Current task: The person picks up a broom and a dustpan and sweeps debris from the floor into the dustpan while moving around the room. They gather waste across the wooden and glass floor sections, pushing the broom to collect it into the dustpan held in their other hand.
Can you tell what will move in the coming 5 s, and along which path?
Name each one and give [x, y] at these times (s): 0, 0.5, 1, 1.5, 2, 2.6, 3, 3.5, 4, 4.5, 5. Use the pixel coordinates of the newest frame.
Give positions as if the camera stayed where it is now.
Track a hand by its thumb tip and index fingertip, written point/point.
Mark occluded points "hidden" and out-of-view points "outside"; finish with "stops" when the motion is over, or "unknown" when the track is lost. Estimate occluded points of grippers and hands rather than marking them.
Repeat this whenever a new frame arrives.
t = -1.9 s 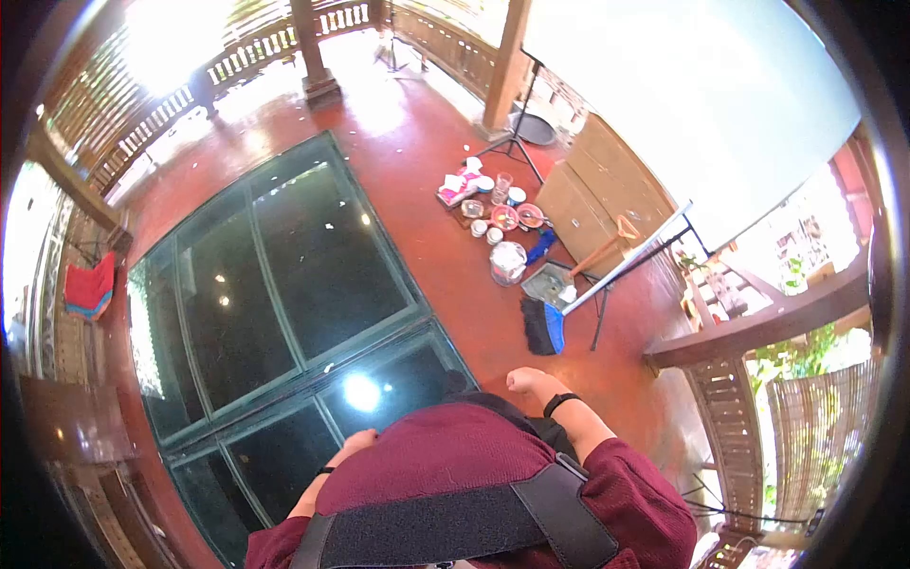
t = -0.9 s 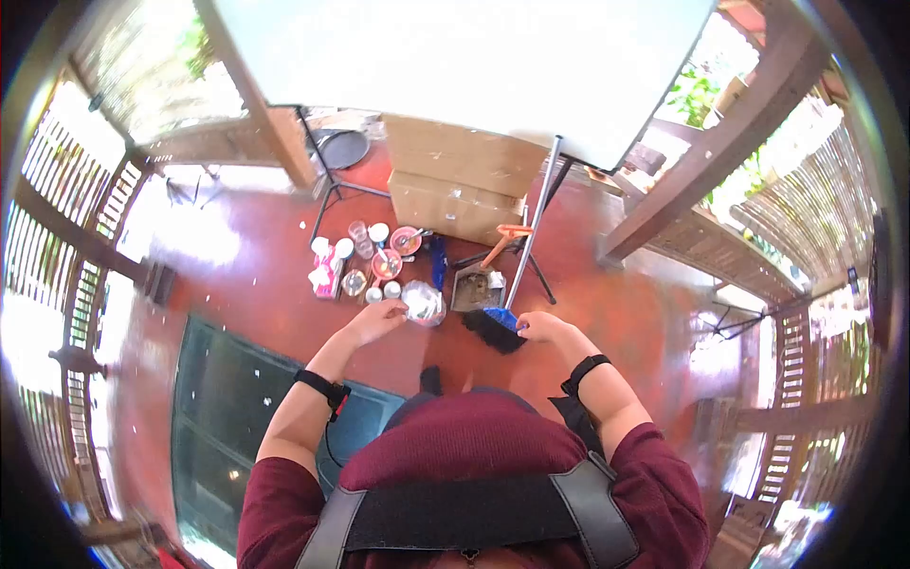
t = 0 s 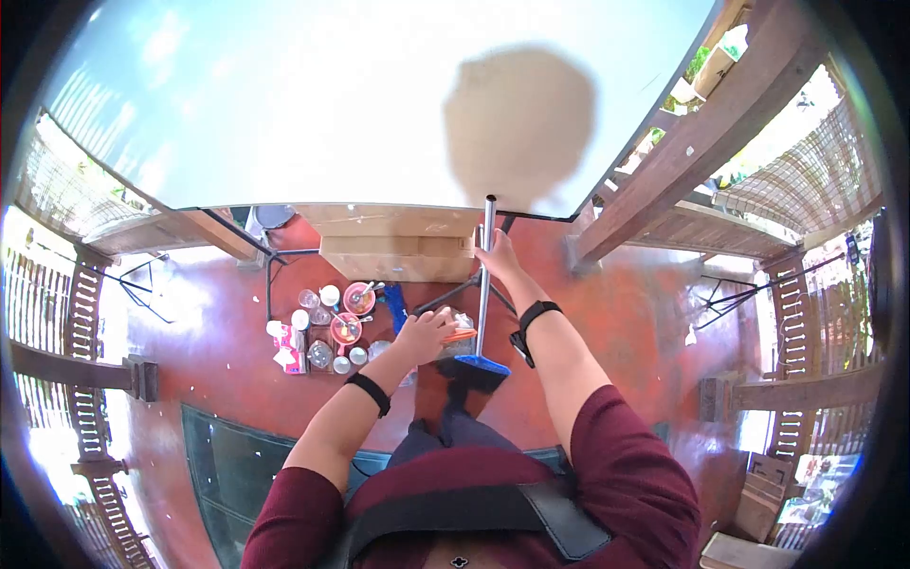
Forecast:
blue broom with silver handle: [483, 299] [491, 339] [500, 392] [465, 458] [474, 516] [473, 526] [481, 516] [502, 508] [512, 505] [509, 506] [493, 516]
metal dustpan with orange handle: [458, 339] [452, 332] [451, 342] [455, 356] [468, 414] [470, 417] [470, 417] [488, 432] [507, 432] stops
left hand: [441, 344]/[458, 321] [437, 341]/[448, 320] [450, 349]/[446, 341] [460, 368]/[447, 371] [498, 452]/[483, 449] [501, 485]/[517, 469] [501, 499]/[511, 488] [532, 496]/[535, 490] [578, 492]/[583, 484] [560, 491]/[566, 489] [546, 485]/[552, 484]
right hand: [476, 246]/[496, 227] [506, 290]/[508, 288] [530, 419]/[521, 415] [443, 547]/[446, 542] outside outside outside outside outside outside outside

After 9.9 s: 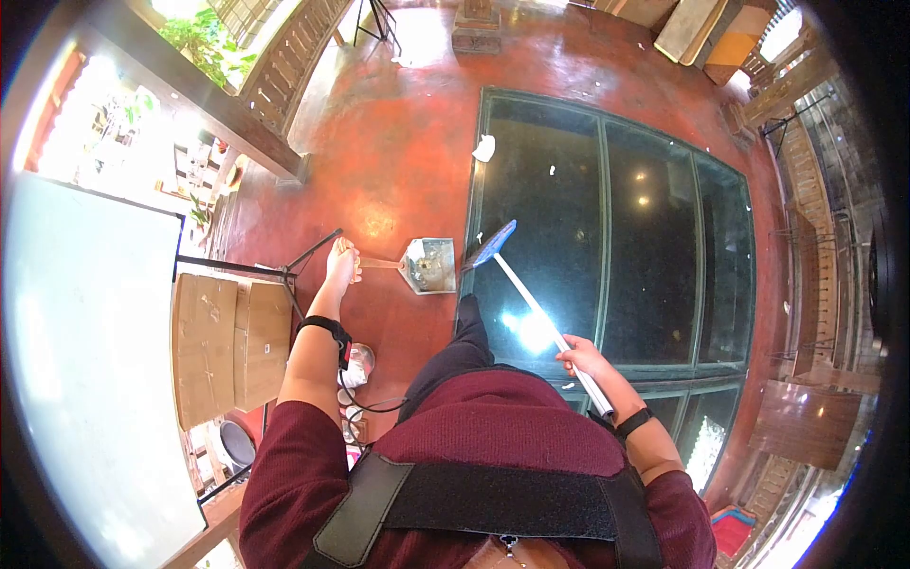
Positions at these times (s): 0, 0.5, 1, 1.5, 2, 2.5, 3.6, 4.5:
left hand: [353, 253]/[353, 248] [353, 253]/[354, 247] [355, 250]/[356, 246] [354, 250]/[355, 246] [356, 254]/[357, 245] [356, 254]/[359, 246] [377, 276]/[380, 272] [383, 247]/[380, 239]

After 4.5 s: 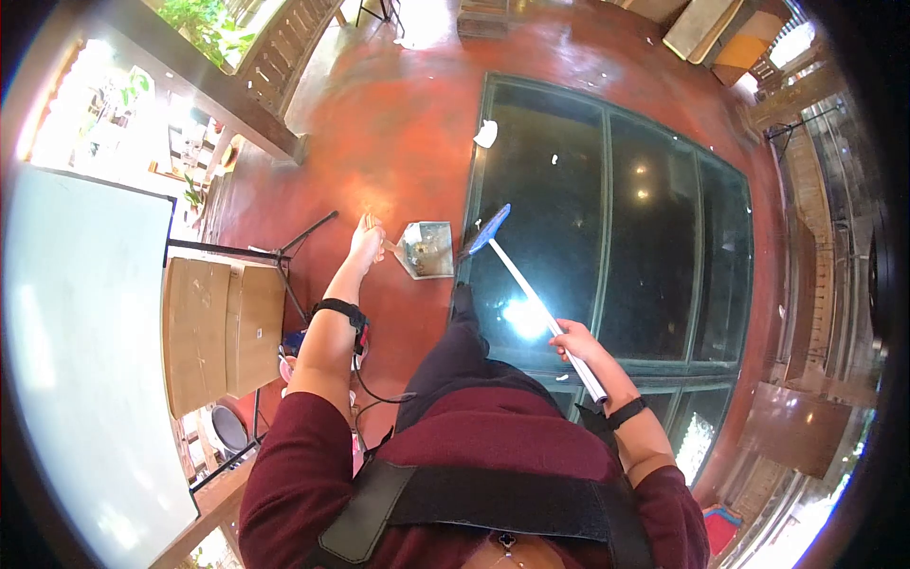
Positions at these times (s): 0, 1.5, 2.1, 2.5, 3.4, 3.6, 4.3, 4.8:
blue broom with silver handle: [522, 283] [491, 206] [542, 213] [547, 213] [571, 197] [582, 200] [613, 157] [604, 147]
metal dustpan with orange handle: [424, 250] [389, 208] [398, 214] [405, 210] [413, 215] [424, 210] [497, 168] [489, 143]
left hand: [381, 233]/[379, 225] [358, 219]/[357, 215] [353, 213]/[352, 208] [362, 199]/[362, 196] [369, 192]/[370, 190] [378, 189]/[378, 188] [423, 154]/[425, 154] [418, 129]/[415, 130]
right hand: [552, 342]/[551, 326] [524, 226]/[524, 226] [588, 256]/[589, 247] [574, 273]/[576, 268] [622, 272]/[621, 269] [605, 263]/[605, 265] [662, 227]/[657, 221] [640, 192]/[637, 190]

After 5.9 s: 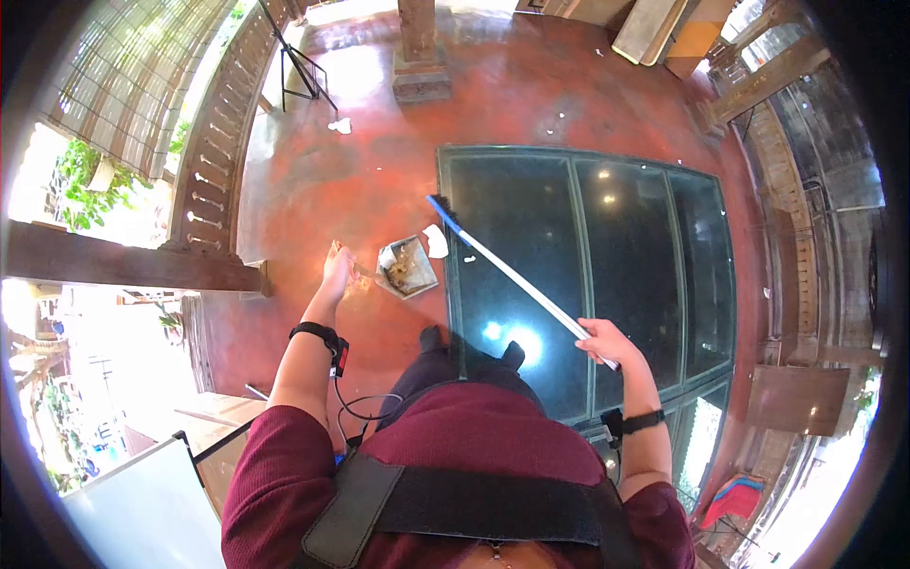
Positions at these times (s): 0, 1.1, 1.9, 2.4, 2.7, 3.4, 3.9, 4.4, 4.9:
blue broom with silver handle: [505, 269] [489, 281] [480, 262] [451, 301] [465, 276] [421, 215] [424, 103] [346, 59] [346, 66]
metal dustpan with orange handle: [405, 267] [388, 269] [385, 268] [375, 268] [371, 266] [362, 235] [346, 151] [300, 104] [292, 101]
crumpled white tissue: [435, 240] [435, 240] [409, 242] [392, 256] [383, 263] [382, 268] [364, 218] [332, 186] [327, 188]
left hand: [349, 252]/[347, 252] [334, 231]/[334, 234] [324, 234]/[324, 235] [321, 232]/[322, 233] [313, 233]/[313, 235] [309, 212]/[307, 213] [280, 156]/[281, 158] [251, 119]/[252, 121] [245, 109]/[248, 113]
right hand: [580, 345]/[575, 335] [520, 343]/[521, 339] [541, 335]/[538, 317] [544, 358]/[537, 342] [567, 349]/[565, 344] [480, 259]/[479, 256] [481, 147]/[479, 145] [386, 70]/[385, 73] [390, 66]/[387, 71]

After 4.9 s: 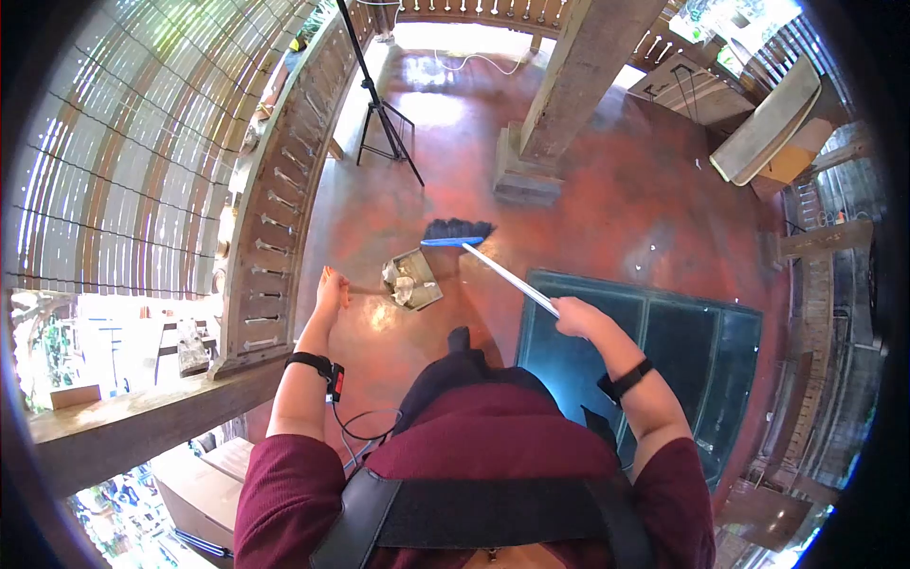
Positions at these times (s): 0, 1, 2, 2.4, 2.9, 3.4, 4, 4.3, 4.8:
blue broom with silver handle: [500, 272] [518, 325] [552, 333] [589, 343] [675, 387] [711, 344] [721, 285] [728, 298] [741, 303]
metal dustpan with orange handle: [411, 280] [432, 299] [443, 307] [491, 301] [591, 303] [650, 283] [678, 240] [681, 242] [673, 247]
crumpled white tissue: [402, 289] [419, 302] [425, 307] hidden hidden hidden hidden hidden hidden
crumpled white tissue: [433, 227] [461, 289] [433, 301] [482, 296] [584, 301] [646, 281] [675, 237] [678, 239] [670, 243]
left hand: [340, 274]/[343, 278] [372, 273]/[372, 273] [387, 276]/[385, 275] [425, 268]/[421, 265] [538, 252]/[534, 250] [624, 225]/[617, 223] [660, 197]/[655, 198] [669, 197]/[663, 198] [663, 198]/[656, 198]
right hand: [566, 321]/[555, 312] [582, 389]/[575, 374] [596, 392]/[590, 371] [645, 427]/[641, 402] [671, 458]/[668, 449] [699, 398]/[703, 387] [722, 326]/[718, 327] [742, 358]/[738, 354] [743, 356]/[743, 352]

